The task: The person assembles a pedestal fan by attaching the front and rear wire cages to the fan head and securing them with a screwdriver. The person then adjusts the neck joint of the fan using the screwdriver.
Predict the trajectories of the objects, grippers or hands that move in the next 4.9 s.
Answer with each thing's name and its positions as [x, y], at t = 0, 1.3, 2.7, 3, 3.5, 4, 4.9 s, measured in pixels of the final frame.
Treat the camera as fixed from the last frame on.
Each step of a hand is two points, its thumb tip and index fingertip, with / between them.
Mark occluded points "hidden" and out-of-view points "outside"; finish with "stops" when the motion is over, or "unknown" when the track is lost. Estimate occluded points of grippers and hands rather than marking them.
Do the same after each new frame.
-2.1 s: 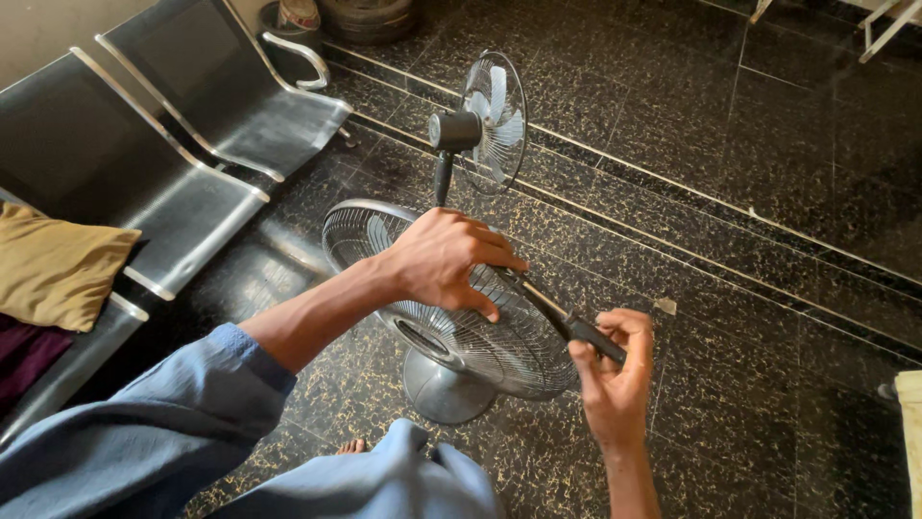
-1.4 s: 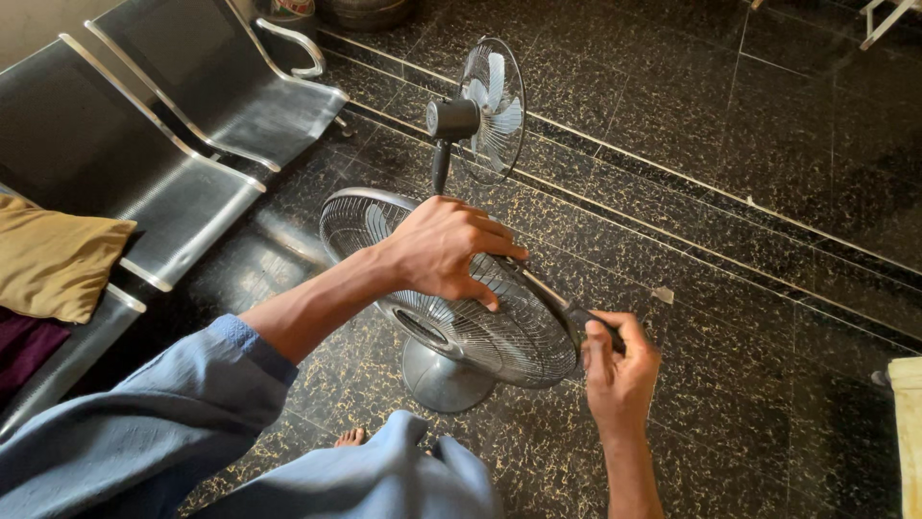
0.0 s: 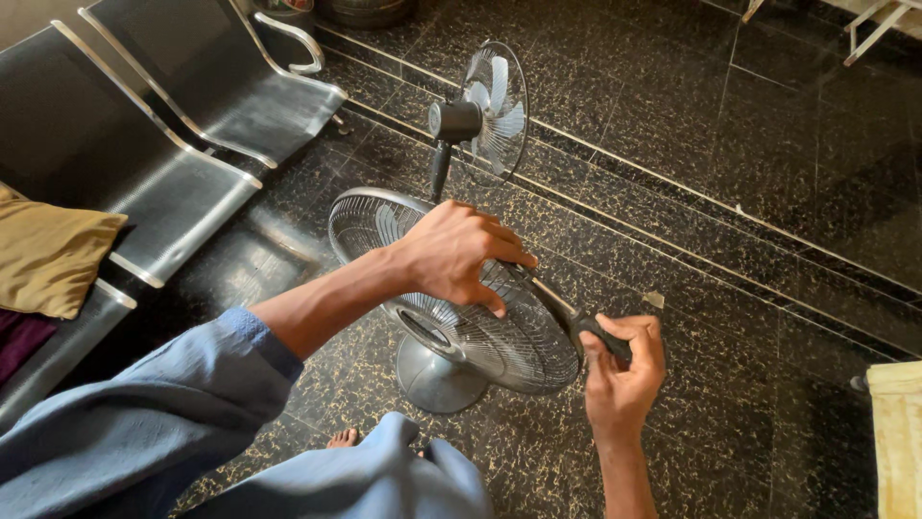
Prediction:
black-handled screwdriver: [582, 323] [569, 326] [571, 324] [568, 326] [562, 328] [555, 331] [561, 315]
right hand: [586, 333]/[593, 328] [582, 333]/[578, 323] [592, 327]/[577, 327] [574, 331]/[582, 320] [569, 331]/[572, 315] [561, 332]/[544, 311] [570, 310]/[557, 293]

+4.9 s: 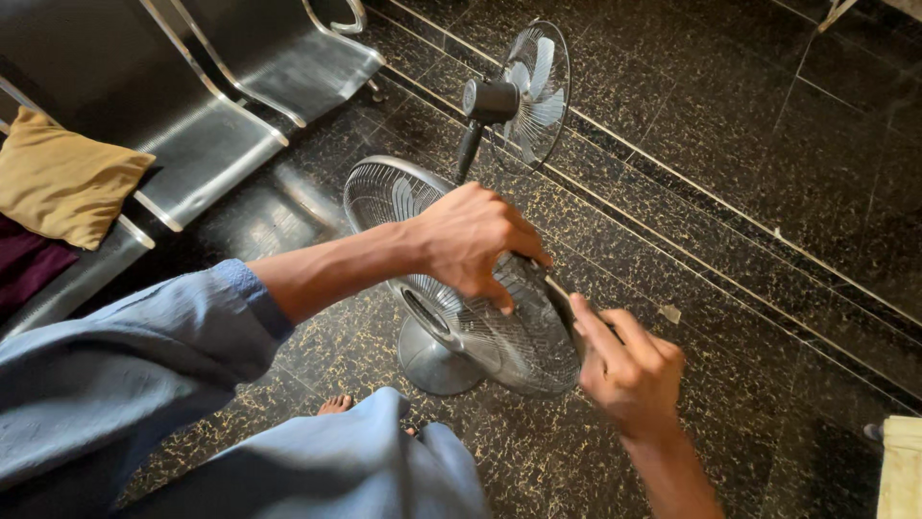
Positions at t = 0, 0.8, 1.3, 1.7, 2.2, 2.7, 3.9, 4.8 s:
black-handled screwdriver: [579, 320] [576, 323] [567, 317] [570, 329] [561, 340] [563, 326] [578, 347] hidden
large blue-grey pedestal fan: [458, 285] [453, 283] [451, 280] [450, 271] [452, 262] [453, 263] [453, 256] [458, 286]
left hand: [498, 314]/[534, 265] [499, 316]/[535, 266] [498, 319]/[536, 268] [494, 327]/[535, 272] [488, 324]/[533, 267] [490, 334]/[532, 274] [491, 338]/[529, 278] [495, 321]/[536, 269]
right hand: [589, 316]/[578, 296] [580, 315]/[561, 310] [559, 320]/[565, 307] [564, 337]/[568, 313] [564, 344]/[551, 333] [562, 336]/[558, 315] [566, 358]/[562, 326] [499, 387]/[521, 374]

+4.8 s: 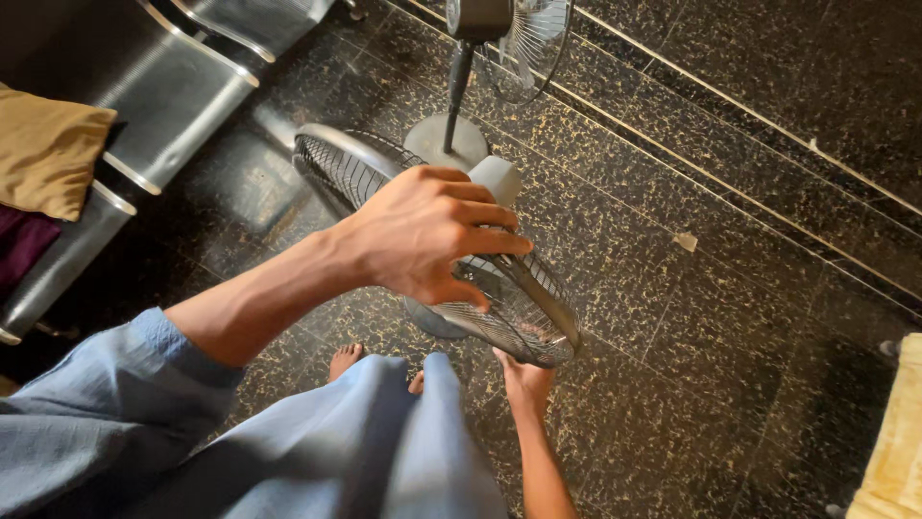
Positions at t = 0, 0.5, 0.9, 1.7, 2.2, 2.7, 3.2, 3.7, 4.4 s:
large blue-grey pedestal fan: [444, 252] [444, 270] [442, 263] [441, 255] [437, 258] [465, 258] [486, 255] [479, 252] [491, 264]
left hand: [476, 312]/[523, 250] [466, 328]/[516, 263] [465, 335]/[506, 274] [461, 336]/[503, 268] [447, 333]/[498, 246] [325, 236]/[347, 233] [358, 209]/[373, 206] [357, 200]/[372, 200] [269, 131]/[306, 120]
right hand: [498, 346]/[521, 331] [507, 351]/[522, 339] [522, 358]/[528, 344] [521, 355]/[528, 340] [517, 363]/[524, 350] [509, 331]/[510, 323] [498, 316]/[491, 296] [461, 304]/[479, 302] [465, 305]/[477, 303]

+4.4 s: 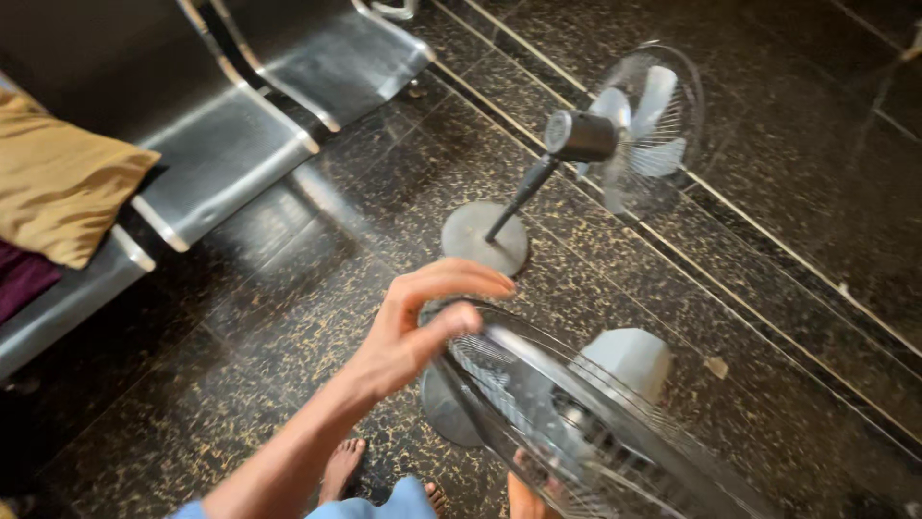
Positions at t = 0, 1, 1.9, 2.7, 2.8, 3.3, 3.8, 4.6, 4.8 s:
black-handled screwdriver: hidden [717, 491] [681, 492] hidden hidden hidden [432, 421] [370, 422] [375, 389]
large blue-grey pedestal fan: [579, 418] [571, 431] [563, 418] [606, 412] [614, 416] [609, 385] stops
left hand: [477, 323]/[498, 300] [552, 393]/[541, 360] [542, 374]/[528, 339] [441, 298]/[452, 308] [448, 303]/[459, 310] [396, 328]/[401, 321] [312, 428]/[322, 432] [324, 472]/[322, 462] [336, 431]/[336, 423]
right hand: [527, 449]/[537, 445] [640, 464]/[691, 453] [640, 437]/[637, 389] [680, 405]/[687, 362] [650, 400]/[658, 356] [528, 471]/[536, 435] [429, 438]/[421, 412] [364, 433]/[367, 402] [372, 393]/[373, 369]

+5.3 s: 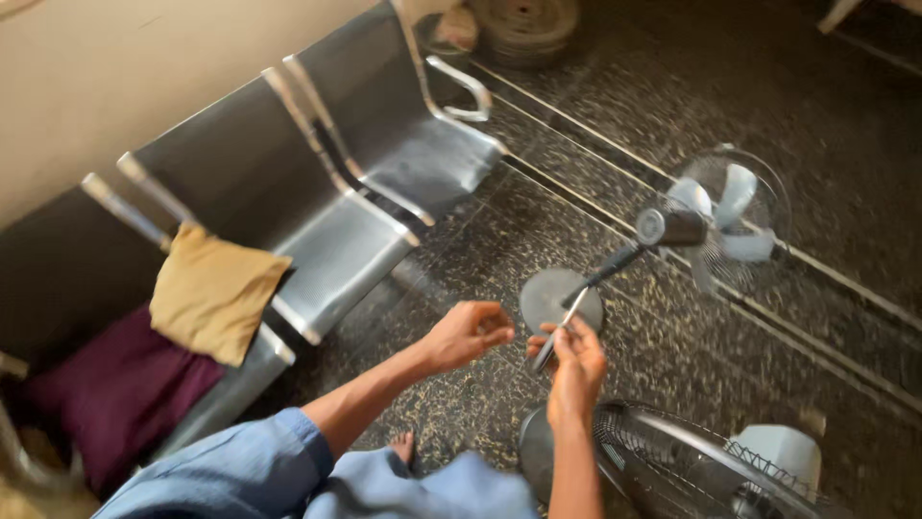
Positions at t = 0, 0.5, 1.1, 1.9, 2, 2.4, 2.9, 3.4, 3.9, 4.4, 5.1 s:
black-handled screwdriver: [558, 332] [658, 267] [676, 260] [602, 265] [590, 273] [593, 282] [647, 280] [658, 289] [690, 318] [667, 343] [633, 310]
small black pedestal fan: [683, 229] [683, 229] [676, 216] [675, 243] [675, 241] [674, 234] [690, 256] [695, 265] [728, 292] [720, 296] [734, 302]
left hand: [513, 333]/[509, 328] [615, 239]/[611, 239] [659, 232]/[657, 220] [661, 254]/[646, 226] [661, 249]/[644, 233] [661, 241]/[648, 239] [673, 249]/[666, 250] [686, 259]/[672, 254] [716, 276]/[708, 275] [714, 284]/[719, 274] [652, 307]/[679, 293]
right hand: [561, 333]/[563, 314] [644, 269]/[671, 260] [669, 260]/[679, 259] [598, 261]/[605, 261] [586, 268]/[592, 269] [588, 277]/[592, 279] [638, 275]/[644, 277] [650, 287]/[657, 285] [684, 316]/[699, 319] [661, 342]/[676, 343] [631, 307]/[643, 313]

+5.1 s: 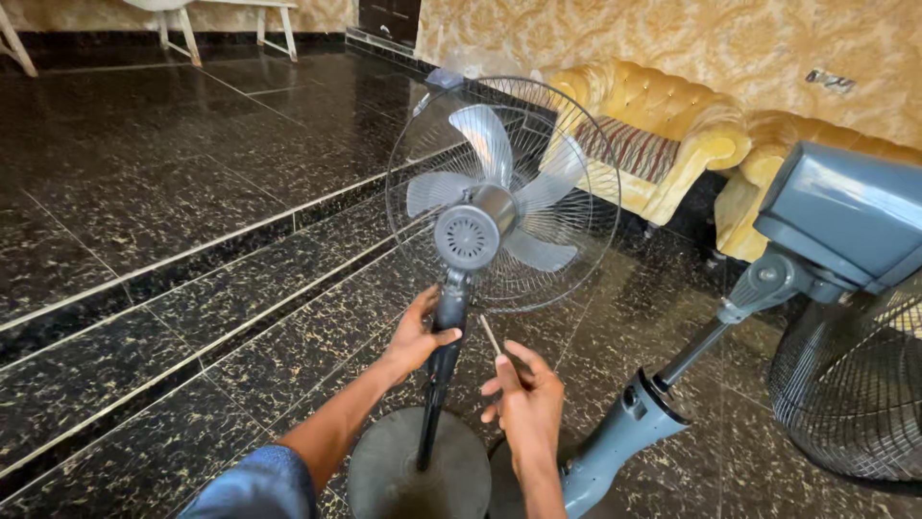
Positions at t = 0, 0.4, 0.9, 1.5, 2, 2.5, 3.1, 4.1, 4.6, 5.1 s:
black-handled screwdriver: [501, 358] [486, 347] [454, 356] [476, 366] [462, 372] [449, 374] [444, 386] [446, 374] [451, 379] [455, 377]
small black pedestal fan: [477, 226] [470, 227] [472, 266] [462, 264] [458, 265] [457, 259] [457, 266] [458, 257] [462, 259] [455, 247]
left hand: [458, 331]/[437, 287] [460, 327]/[442, 302] [450, 367]/[429, 323] [451, 364]/[437, 321] [447, 361]/[441, 326] [443, 359]/[436, 319] [443, 363]/[439, 321] [429, 341]/[421, 314] [433, 343]/[432, 318] [428, 329]/[432, 319]
right hand: [501, 360]/[504, 344] [494, 347]/[491, 338] [453, 357]/[453, 345] [477, 370]/[477, 359] [466, 376]/[466, 363] [451, 373]/[446, 366] [439, 389]/[442, 366] [447, 379]/[442, 360] [454, 377]/[448, 373] [459, 378]/[454, 359]

